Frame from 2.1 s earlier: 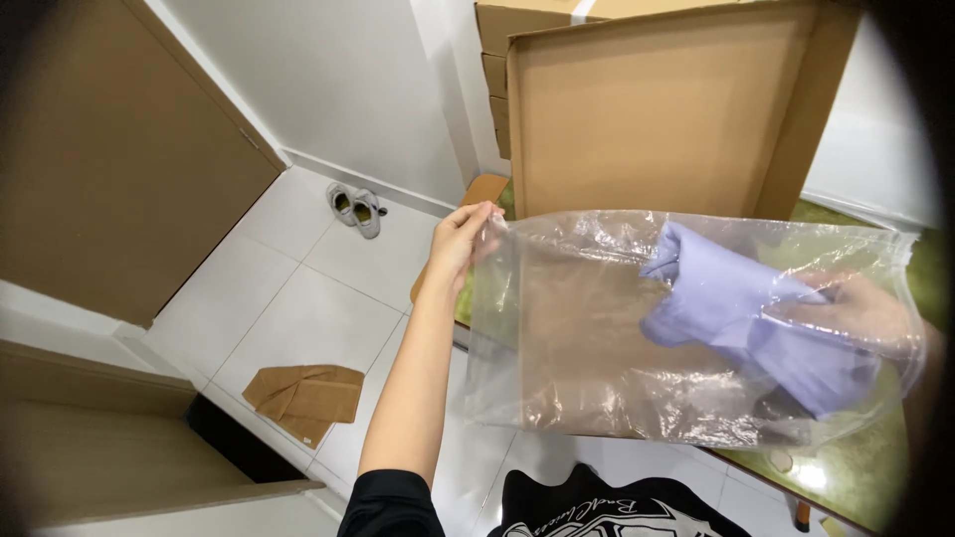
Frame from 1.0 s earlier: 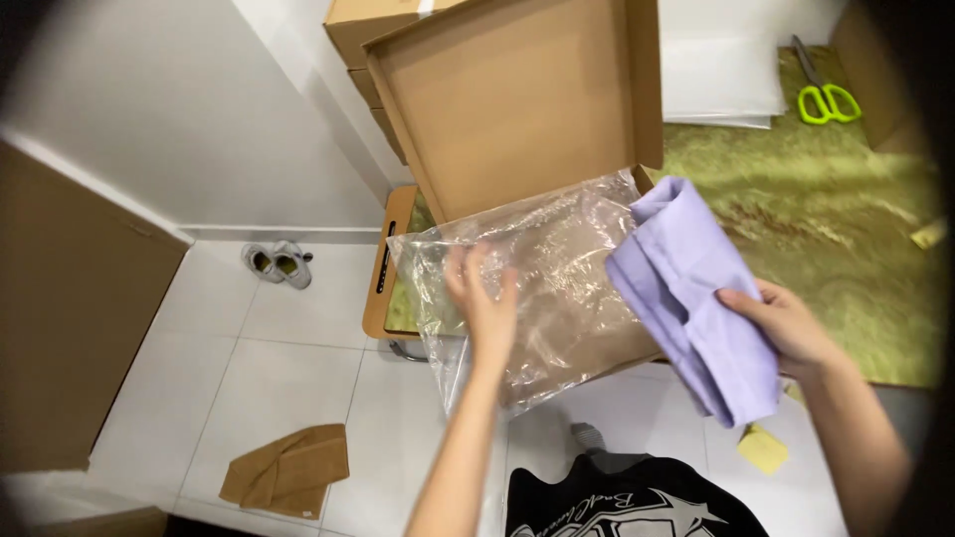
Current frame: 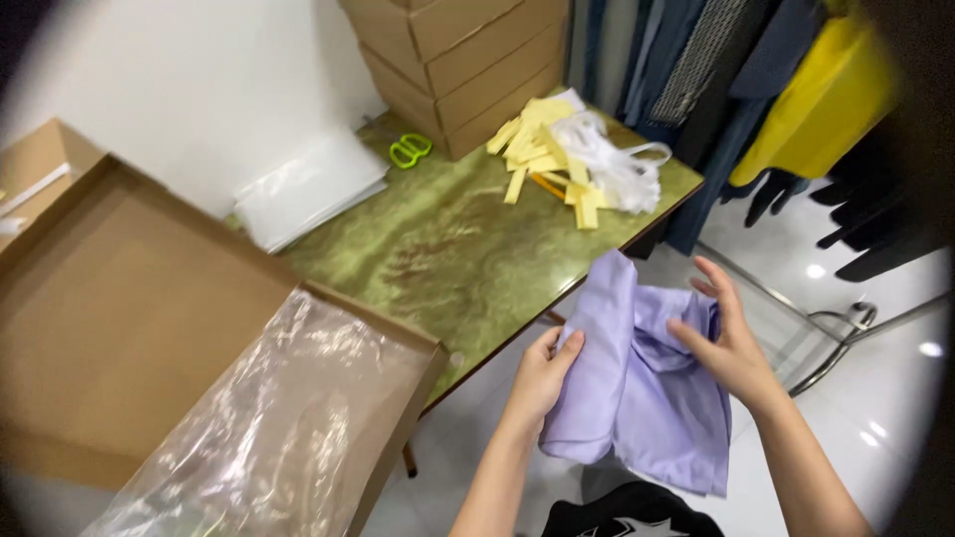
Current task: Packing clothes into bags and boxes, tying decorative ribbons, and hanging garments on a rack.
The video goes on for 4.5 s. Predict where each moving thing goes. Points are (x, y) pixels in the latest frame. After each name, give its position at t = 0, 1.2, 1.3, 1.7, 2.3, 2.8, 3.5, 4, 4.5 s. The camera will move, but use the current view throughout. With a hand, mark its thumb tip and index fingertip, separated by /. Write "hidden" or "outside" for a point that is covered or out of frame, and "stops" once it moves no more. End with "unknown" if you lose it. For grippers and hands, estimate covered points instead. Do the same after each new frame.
lavender shorts: (639, 373) (901, 216) (898, 210) (875, 139) (917, 127) outside outside outside outside
left hand: (581, 330)/(582, 330) (853, 110)/(861, 100) (867, 116)/(882, 64) (928, 71)/(905, 85) outside outside outside outside outside
right hand: (671, 323)/(691, 261) outside/(939, 186) outside/(920, 185) outside outside outside outside outside outside

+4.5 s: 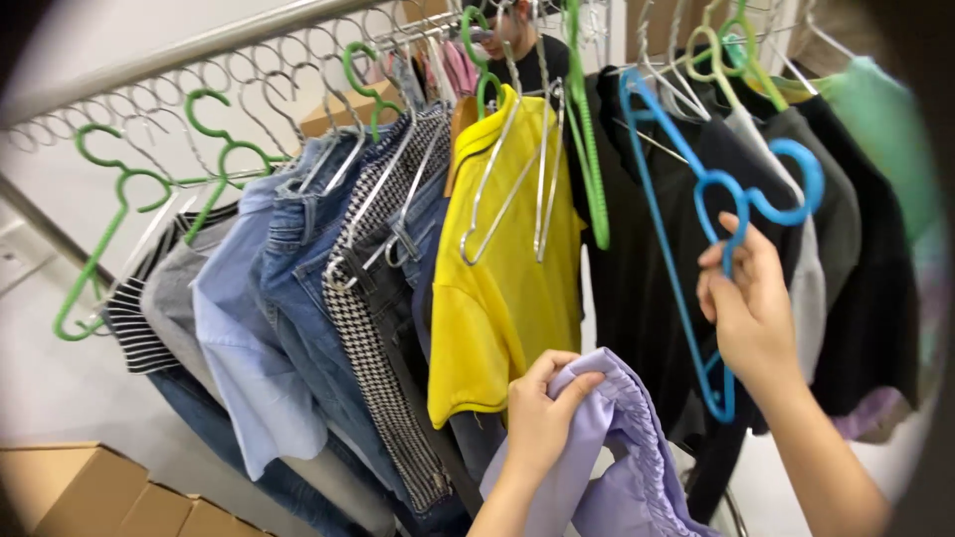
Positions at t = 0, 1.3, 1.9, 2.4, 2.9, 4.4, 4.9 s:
lavender shorts: (604, 445) outside outside outside outside outside outside
blue plastic hanger: (694, 239) (933, 390) (695, 509) (740, 478) (746, 446) outside outside
left hand: (599, 376)/(588, 373) (627, 447)/(619, 443) (604, 450)/(595, 438) (574, 457)/(572, 468) (593, 474)/(584, 487) (520, 449)/(532, 458) (604, 514)/(612, 489)
right hand: (716, 273)/(726, 220) outside (803, 511)/(770, 498) (914, 518)/(882, 532) (896, 489)/(882, 500) (805, 516)/(807, 521) (855, 519)/(852, 533)

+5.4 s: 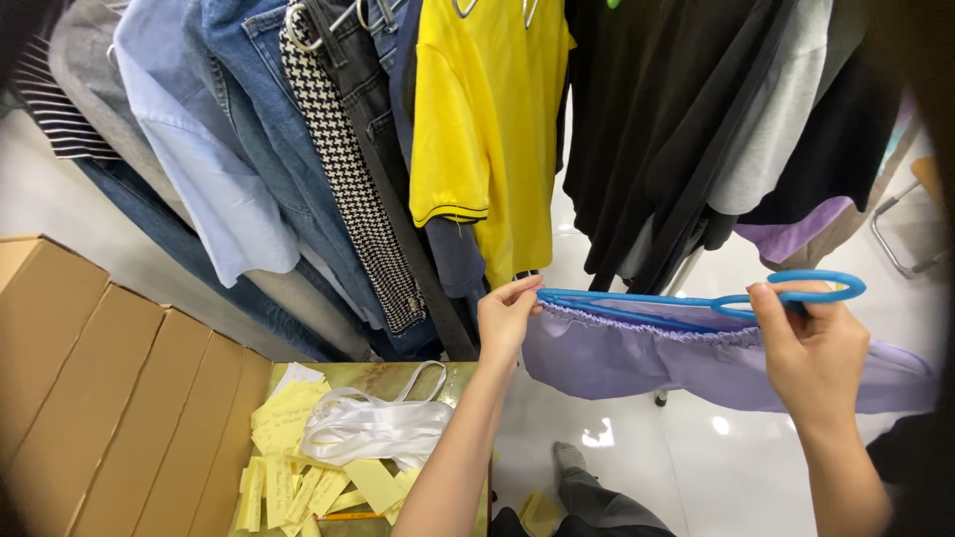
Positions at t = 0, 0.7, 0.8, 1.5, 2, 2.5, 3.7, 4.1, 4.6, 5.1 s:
lavender shorts: (701, 361) (697, 371) (682, 371) (708, 328) (709, 180) (683, 123) (598, 104) hidden hidden hidden
blue plastic hanger: (709, 307) (699, 311) (677, 305) (673, 212) outside outside hidden hidden hidden hidden
left hand: (532, 295)/(541, 277) (605, 303)/(612, 280) (609, 299)/(614, 285) (601, 196)/(612, 178) (552, 142)/(562, 123) (523, 137)/(536, 129) (505, 308)/(515, 299) (443, 520)/(451, 504) outside outside
right hand: (759, 289)/(760, 297) (709, 281)/(706, 283) (707, 282)/(699, 275) unknown

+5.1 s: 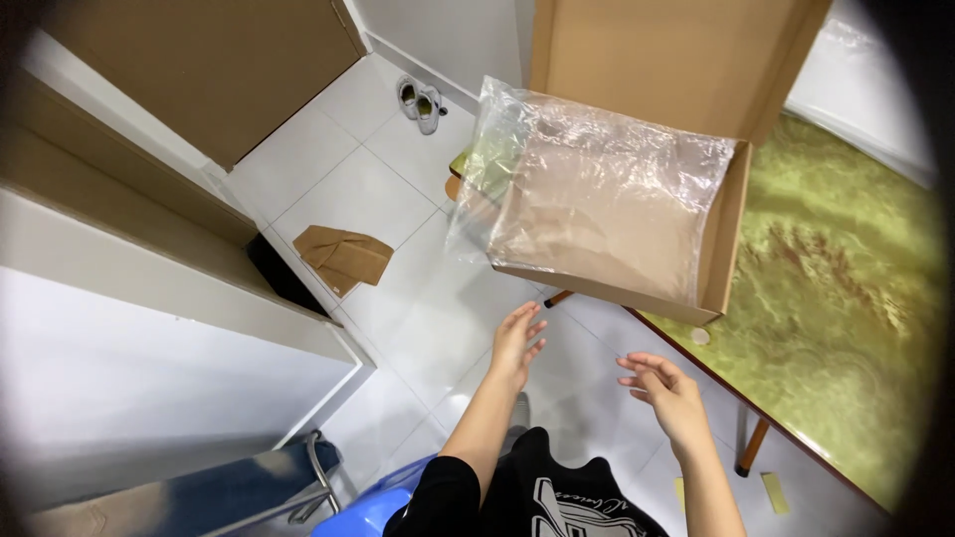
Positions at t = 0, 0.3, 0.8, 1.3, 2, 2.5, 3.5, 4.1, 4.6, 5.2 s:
clear plastic bag: (594, 194) (594, 194) (561, 211) (532, 233) (678, 288) (682, 282) (688, 325) (676, 319) (670, 322) (667, 351)
left hand: (532, 311)/(533, 303) (522, 265)/(529, 270) (511, 241)/(513, 248) (483, 275)/(492, 276) (526, 324)/(536, 327) (567, 314)/(572, 322) (544, 318)/(543, 318) (531, 304)/(530, 317) (545, 289)/(550, 287) (624, 261)/(617, 235)
right hand: (642, 369)/(629, 360) (588, 336)/(577, 329) (544, 263)/(543, 263) (599, 265)/(603, 253) (741, 337)/(750, 336) (611, 365)/(599, 365) (793, 414)/(795, 397) (774, 391)/(768, 381) (739, 336)/(735, 312) (746, 405)/(740, 385)

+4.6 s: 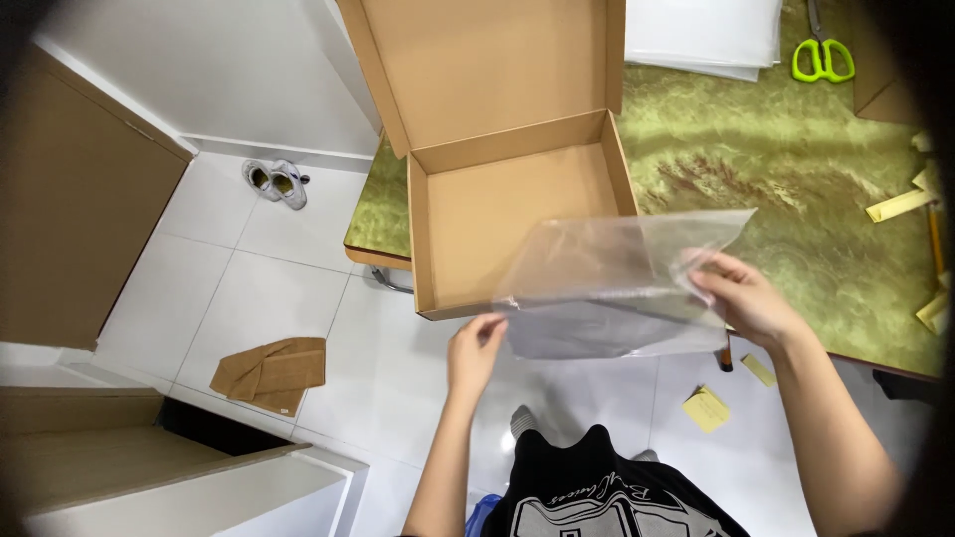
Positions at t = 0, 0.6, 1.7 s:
clear plastic bag: (619, 286) (630, 310) (740, 340)
left hand: (503, 325)/(506, 319) (557, 258)/(537, 236) (707, 283)/(701, 292)
right hand: (693, 282)/(678, 262) (727, 338)/(711, 321) (724, 291)/(708, 275)

